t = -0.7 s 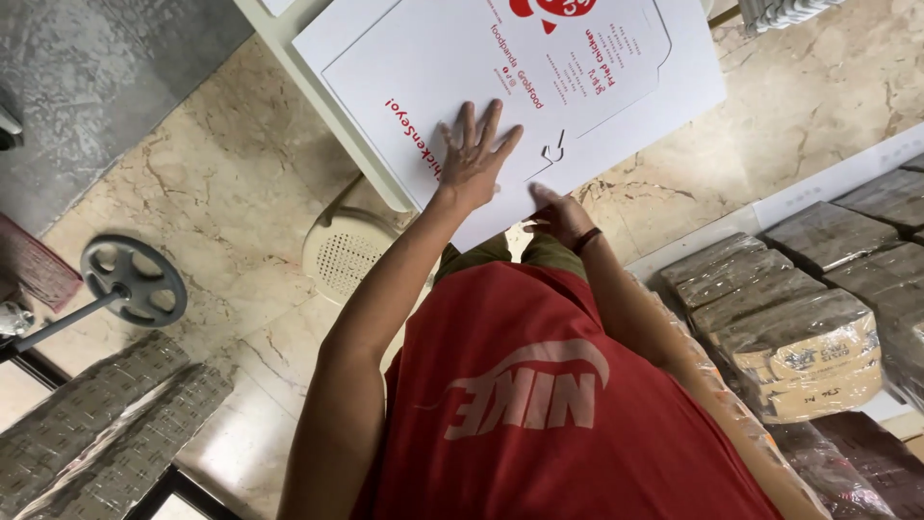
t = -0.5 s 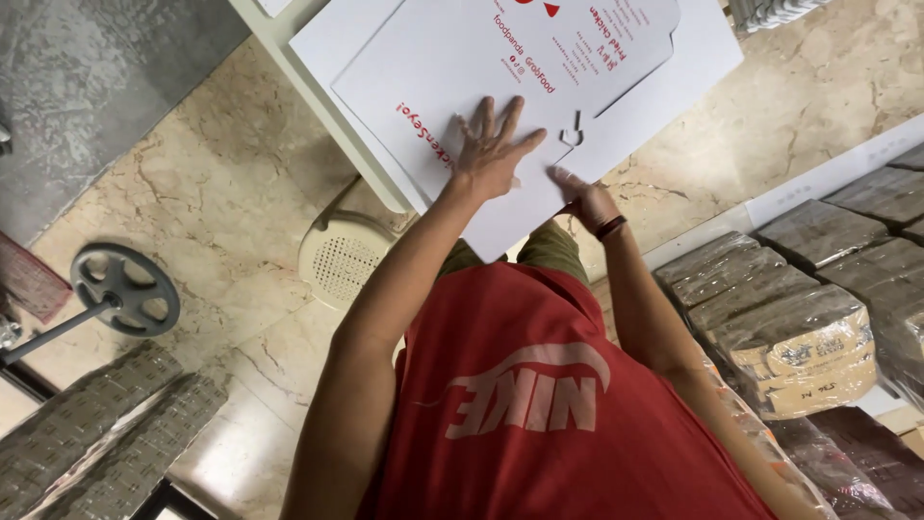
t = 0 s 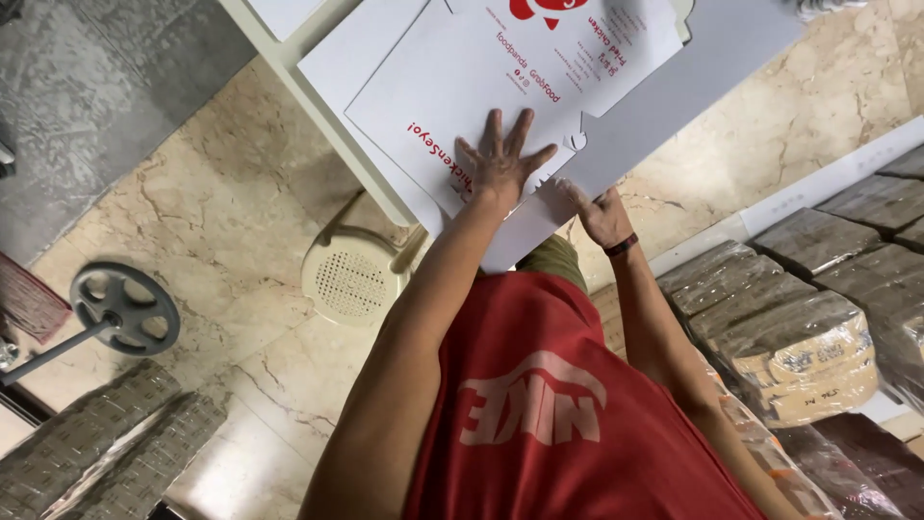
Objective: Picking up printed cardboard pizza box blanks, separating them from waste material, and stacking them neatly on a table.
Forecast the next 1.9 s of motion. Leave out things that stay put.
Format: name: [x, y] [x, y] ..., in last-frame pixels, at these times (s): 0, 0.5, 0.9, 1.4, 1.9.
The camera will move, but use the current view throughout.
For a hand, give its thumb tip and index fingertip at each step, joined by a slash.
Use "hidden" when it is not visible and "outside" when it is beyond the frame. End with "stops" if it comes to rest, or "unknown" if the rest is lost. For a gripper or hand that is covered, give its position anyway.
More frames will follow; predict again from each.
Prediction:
white cardboard box blanks with red print: [537, 79] [531, 83] [548, 103] [484, 115] [507, 133]
left hand: [503, 181]/[556, 145] [471, 125]/[463, 73] [444, 111]/[420, 91] [513, 242]/[511, 255] [456, 273]/[446, 257]
right hand: [555, 190]/[557, 178] [557, 191]/[550, 196] [564, 214]/[569, 205] [616, 64]/[644, 23] [653, 110]/[660, 113]

